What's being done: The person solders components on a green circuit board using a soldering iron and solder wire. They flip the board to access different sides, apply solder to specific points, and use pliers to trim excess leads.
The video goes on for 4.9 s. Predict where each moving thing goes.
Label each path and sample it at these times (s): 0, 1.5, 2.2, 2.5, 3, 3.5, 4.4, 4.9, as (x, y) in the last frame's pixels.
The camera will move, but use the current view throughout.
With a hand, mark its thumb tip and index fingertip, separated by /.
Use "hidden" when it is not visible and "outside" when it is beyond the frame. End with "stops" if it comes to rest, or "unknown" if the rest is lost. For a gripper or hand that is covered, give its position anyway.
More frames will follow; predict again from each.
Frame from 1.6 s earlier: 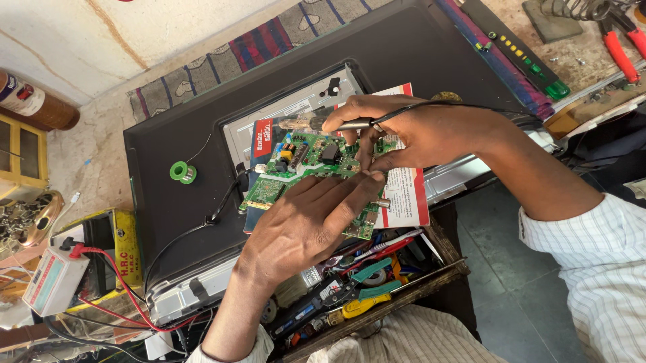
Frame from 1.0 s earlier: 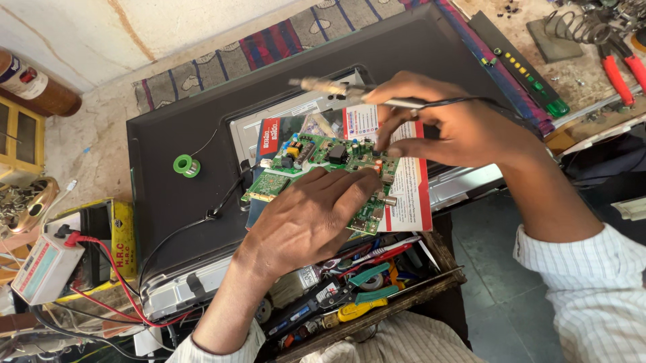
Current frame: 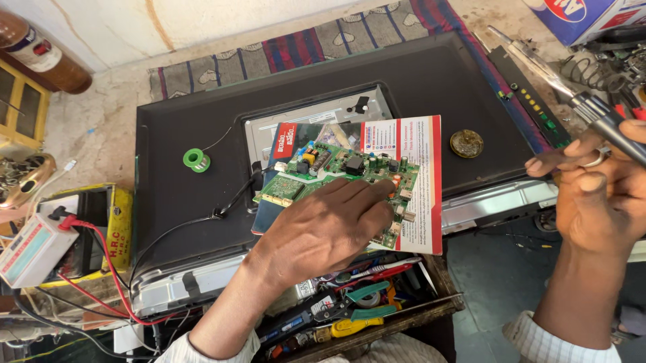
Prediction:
green circuit board: (343, 186) (336, 188) (347, 163) (335, 122) (320, 101) (310, 102) (310, 95) (314, 94)
soldering iron: (580, 103) (380, 120) (533, 106) (498, 159) (429, 140) (431, 136) (423, 143) (423, 132)
left hand: (373, 222)/(374, 210) (369, 231)/(375, 215) (350, 183)/(365, 137) (327, 134)/(325, 104) (315, 97)/(310, 71) (308, 102)/(303, 80) (308, 93)/(305, 64) (312, 94)/(307, 72)
right hand: (585, 185)/(610, 146) (398, 191)/(389, 131) (575, 166)/(578, 128) (550, 190)/(546, 167) (461, 164)/(463, 146) (470, 149)/(453, 139) (447, 169)/(461, 157) (445, 166)/(459, 160)

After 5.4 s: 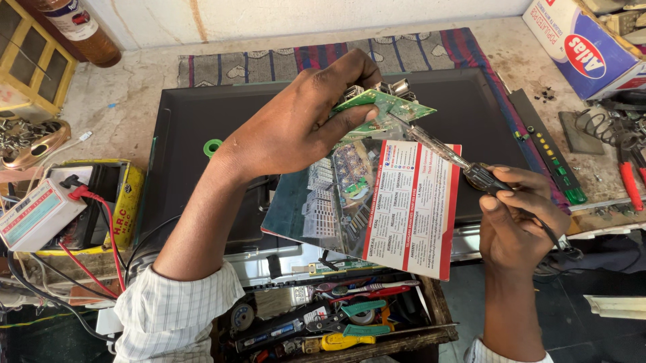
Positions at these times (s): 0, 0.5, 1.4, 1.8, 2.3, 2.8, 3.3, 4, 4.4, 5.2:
green circuit board: (378, 111) (379, 112) (381, 111) (380, 112) (382, 111) (382, 112) (382, 113) (385, 113) (369, 187) (362, 209)
soldering iron: (466, 166) (468, 168) (471, 168) (468, 168) (468, 167) (468, 168) (468, 170) (473, 168) (563, 190) (453, 166)
left hand: (375, 115)/(375, 85) (375, 117)/(376, 89) (376, 116)/(379, 84) (376, 117)/(379, 86) (375, 115)/(381, 84) (376, 116)/(381, 88) (377, 116)/(380, 83) (378, 117)/(383, 84) (377, 193)/(403, 182) (377, 253)/(406, 225)
right hand: (484, 203)/(500, 199) (485, 205)/(502, 201) (487, 204)/(503, 202) (485, 205)/(501, 202) (483, 204)/(499, 200) (485, 203)/(501, 198) (485, 204)/(501, 199) (491, 207)/(513, 200) (571, 232)/(595, 211) (424, 237)/(452, 195)

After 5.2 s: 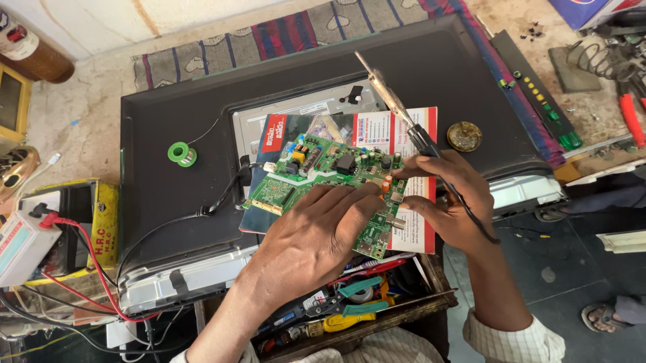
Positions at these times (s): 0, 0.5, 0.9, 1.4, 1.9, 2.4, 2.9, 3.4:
green circuit board: (328, 192) (342, 197) (343, 202) (339, 198) (338, 197) (326, 194) (317, 189) (308, 135)
soldering iron: (414, 128) (417, 134) (415, 136) (408, 137) (409, 131) (417, 108) (417, 110) (477, 128)
left hand: (350, 233)/(369, 200) (374, 280)/(379, 203) (375, 215)/(379, 199) (373, 208)/(375, 197) (375, 212)/(375, 190) (336, 223)/(374, 173) (348, 220)/(367, 190) (304, 140)/(286, 121)
right hand: (399, 206)/(416, 159) (403, 208)/(422, 169) (399, 209)/(417, 173) (396, 206)/(411, 172) (395, 200)/(413, 165) (392, 188)/(418, 144) (392, 189)/(418, 143) (521, 179)/(514, 136)

